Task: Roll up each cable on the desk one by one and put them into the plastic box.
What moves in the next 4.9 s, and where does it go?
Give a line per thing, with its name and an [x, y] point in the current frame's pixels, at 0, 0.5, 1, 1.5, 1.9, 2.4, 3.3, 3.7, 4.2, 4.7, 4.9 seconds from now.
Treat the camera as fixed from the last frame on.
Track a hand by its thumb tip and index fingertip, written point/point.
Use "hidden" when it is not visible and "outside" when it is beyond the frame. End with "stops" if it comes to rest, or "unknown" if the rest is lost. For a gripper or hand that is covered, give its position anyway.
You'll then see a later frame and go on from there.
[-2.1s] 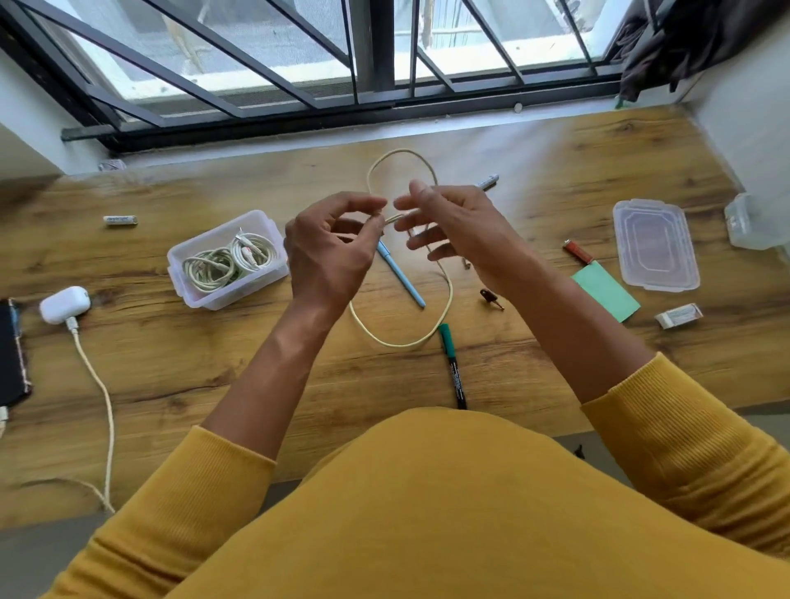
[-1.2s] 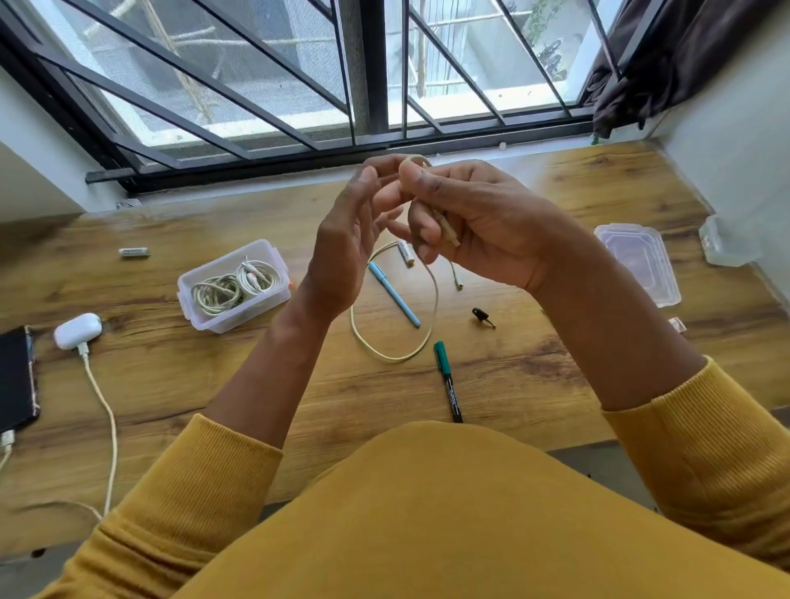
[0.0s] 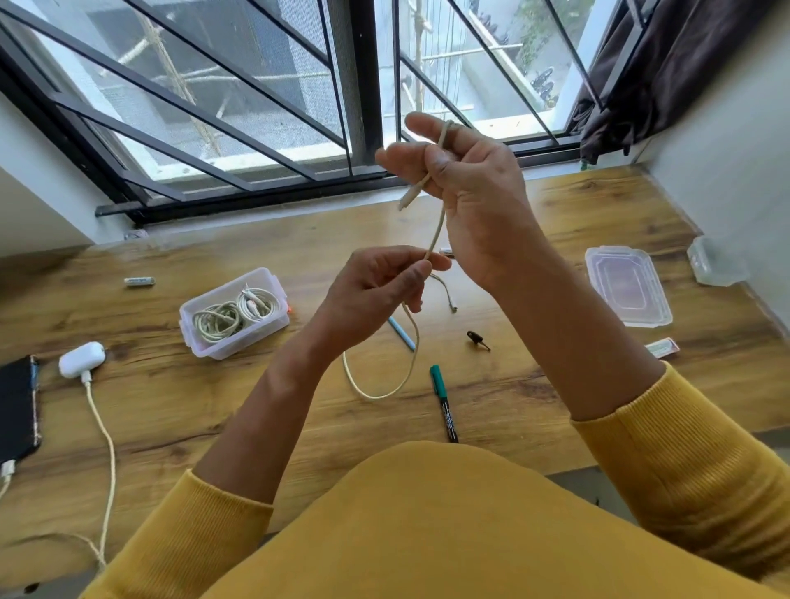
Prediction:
beige charging cable: [432, 241] [389, 261] [384, 260] [394, 212] [389, 210] [373, 249] [440, 135] [455, 107] [436, 141] [416, 203] [420, 164]
left hand: [422, 266]/[441, 261] [394, 270]/[400, 259] [371, 257]/[366, 252] [376, 264]/[393, 261] [396, 276]/[408, 269] [355, 228]/[360, 221] [424, 188]/[431, 166] [451, 189]/[450, 162] [426, 149]/[434, 131] [388, 162]/[387, 180] [364, 176]/[379, 187]
right hand: [427, 157]/[412, 134] [403, 239]/[405, 275] [396, 250]/[381, 294] [402, 174]/[366, 171] [383, 190]/[365, 162] [377, 223]/[365, 271] [443, 112]/[422, 100] [450, 128]/[430, 96] [450, 138]/[446, 169] [427, 171]/[430, 215] [441, 134]/[422, 160]

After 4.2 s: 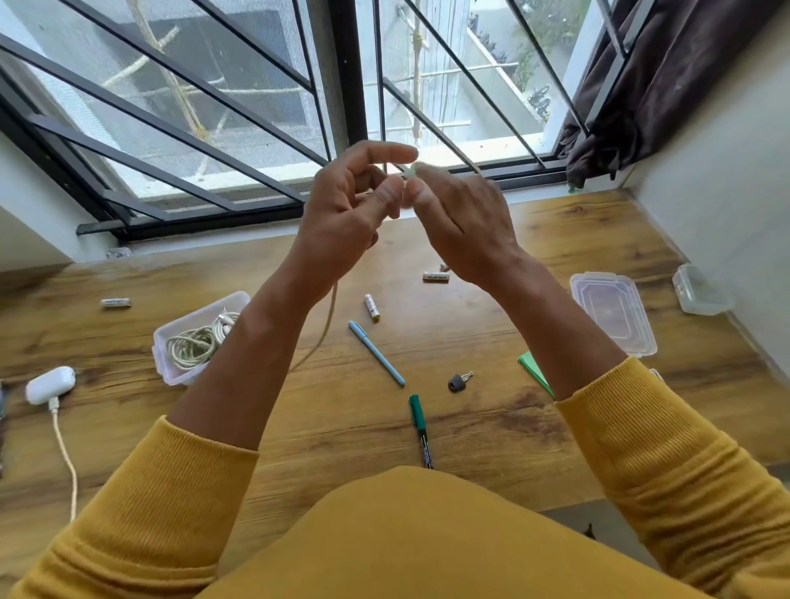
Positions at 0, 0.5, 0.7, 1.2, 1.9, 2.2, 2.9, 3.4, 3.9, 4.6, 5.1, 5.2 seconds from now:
beige charging cable: [407, 175] [385, 239] [389, 199] [404, 188] [382, 308] [373, 317] [361, 279] [365, 275] [355, 280] [332, 268] [337, 279] [337, 282]
left hand: [395, 185]/[405, 165] [357, 197]/[358, 214] [334, 210]/[350, 220] [381, 267]/[383, 244] [359, 296]/[344, 289] [350, 311]/[341, 306] [341, 267]/[347, 243] [349, 276]/[356, 263] [342, 283]/[343, 272] [322, 273]/[321, 259] [325, 285]/[331, 268] [324, 284]/[330, 268]
right hand: [421, 173]/[419, 202] [395, 207]/[397, 253] [409, 171]/[388, 198] [384, 199]/[376, 174] [364, 251]/[359, 338] [359, 262]/[363, 351] [365, 258]/[372, 283] [366, 255]/[371, 279] [362, 263]/[360, 278] [348, 261]/[350, 271] [354, 273]/[348, 288] [356, 275]/[350, 293]

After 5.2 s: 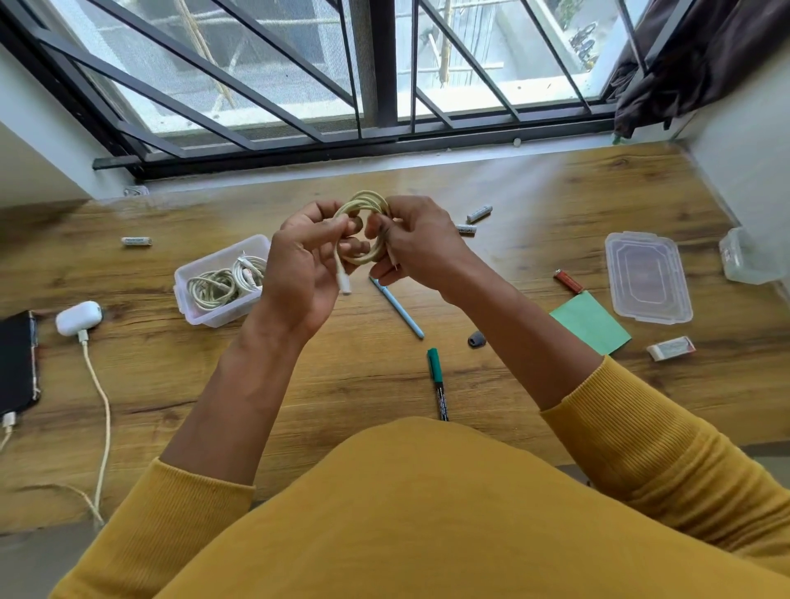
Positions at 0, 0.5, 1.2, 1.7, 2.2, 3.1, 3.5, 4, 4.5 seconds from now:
left hand: [349, 226]/[356, 210] [354, 212]/[361, 217] [345, 207]/[338, 186] [350, 214]/[355, 216] [346, 204]/[351, 218] [342, 193]/[357, 209] [353, 196]/[358, 201] [349, 193]/[354, 202] [357, 188]/[355, 188]
right hand: [382, 219]/[375, 238] [388, 218]/[395, 185] [384, 210]/[367, 207] [387, 218]/[366, 219] [389, 222]/[395, 202] [372, 213]/[374, 211] [391, 215]/[379, 193] [386, 218]/[379, 211] [379, 207]/[372, 214]

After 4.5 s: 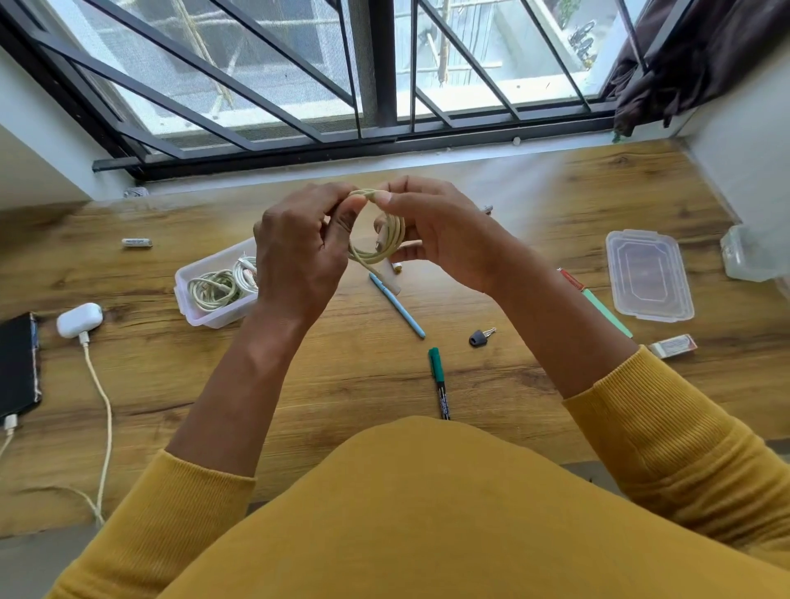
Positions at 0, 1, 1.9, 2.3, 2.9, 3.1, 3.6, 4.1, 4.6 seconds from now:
beige charging cable: [377, 230] [370, 206] [354, 221] [346, 225] [327, 225] [325, 220] [319, 227] [281, 242] [229, 257]
left hand: [358, 187]/[355, 188] [356, 245]/[351, 233] [342, 246]/[349, 239] [335, 252]/[339, 235] [320, 263]/[330, 257] [328, 251]/[316, 230] [304, 255]/[305, 238] [257, 267]/[259, 254] [199, 276]/[206, 264]
right hand: [379, 207]/[372, 214] [389, 216]/[389, 221] [376, 233]/[371, 230] [369, 238]/[364, 231] [343, 231]/[343, 223] [344, 222]/[349, 212] [338, 237]/[346, 229] [303, 254]/[305, 249] [246, 252]/[254, 247]

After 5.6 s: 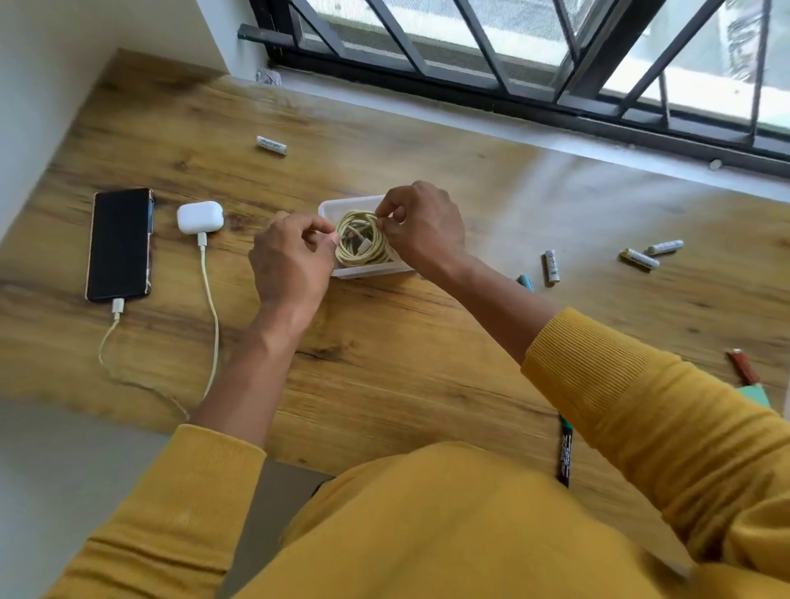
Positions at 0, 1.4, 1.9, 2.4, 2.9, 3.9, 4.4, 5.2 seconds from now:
clear plastic lid: outside outside outside outside outside [455, 245] [379, 225] [376, 227]
left hand: [336, 231]/[332, 227] [522, 276]/[528, 268] [757, 385]/[769, 380] outside outside [405, 253]/[387, 234] [319, 232]/[312, 213] [322, 231]/[312, 210]
right hand: [385, 216]/[378, 214] [565, 268]/[560, 259] [780, 405]/[776, 391] outside outside [551, 248]/[557, 242] [435, 222]/[439, 211] [428, 221]/[432, 211]

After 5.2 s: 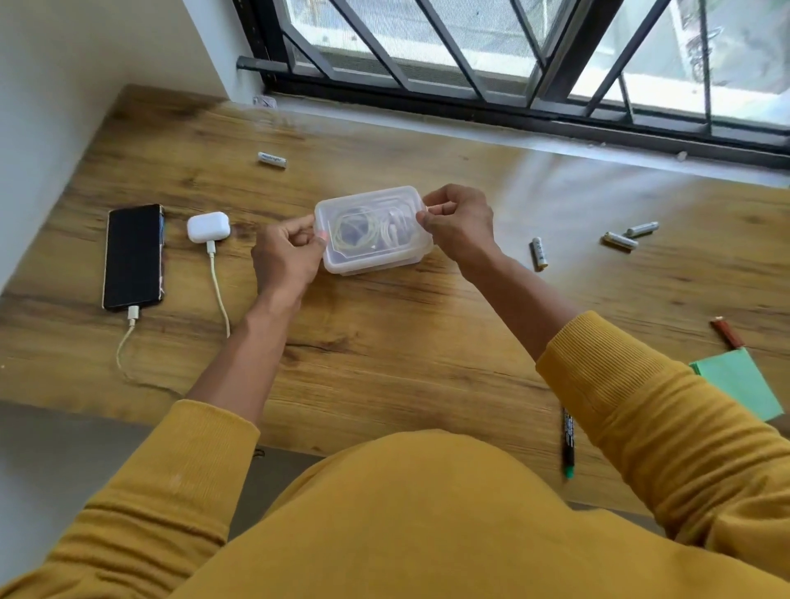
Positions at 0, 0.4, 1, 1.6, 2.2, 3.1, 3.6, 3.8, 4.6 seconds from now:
clear plastic lid: [373, 227] [375, 227] [375, 227] [374, 228] [375, 227] [372, 227] [393, 216] [434, 210] [737, 267]
clear plastic box with red latches: [373, 235] [373, 235] [375, 234] [374, 235] [375, 234] [372, 234] [393, 226] [434, 221] [754, 279]
left hand: [324, 229]/[314, 212] [330, 231]/[321, 225] [331, 231]/[318, 233] [332, 232]/[323, 243] [331, 230]/[315, 252] [328, 229]/[320, 234] [343, 230]/[336, 208] [388, 229]/[373, 196] [718, 252]/[715, 225]
right hand: [421, 215]/[424, 206] [424, 218]/[431, 207] [423, 219]/[430, 226] [417, 216]/[425, 239] [425, 214]/[436, 221] [421, 213]/[431, 211] [451, 220]/[455, 207] [498, 219]/[500, 209] outside

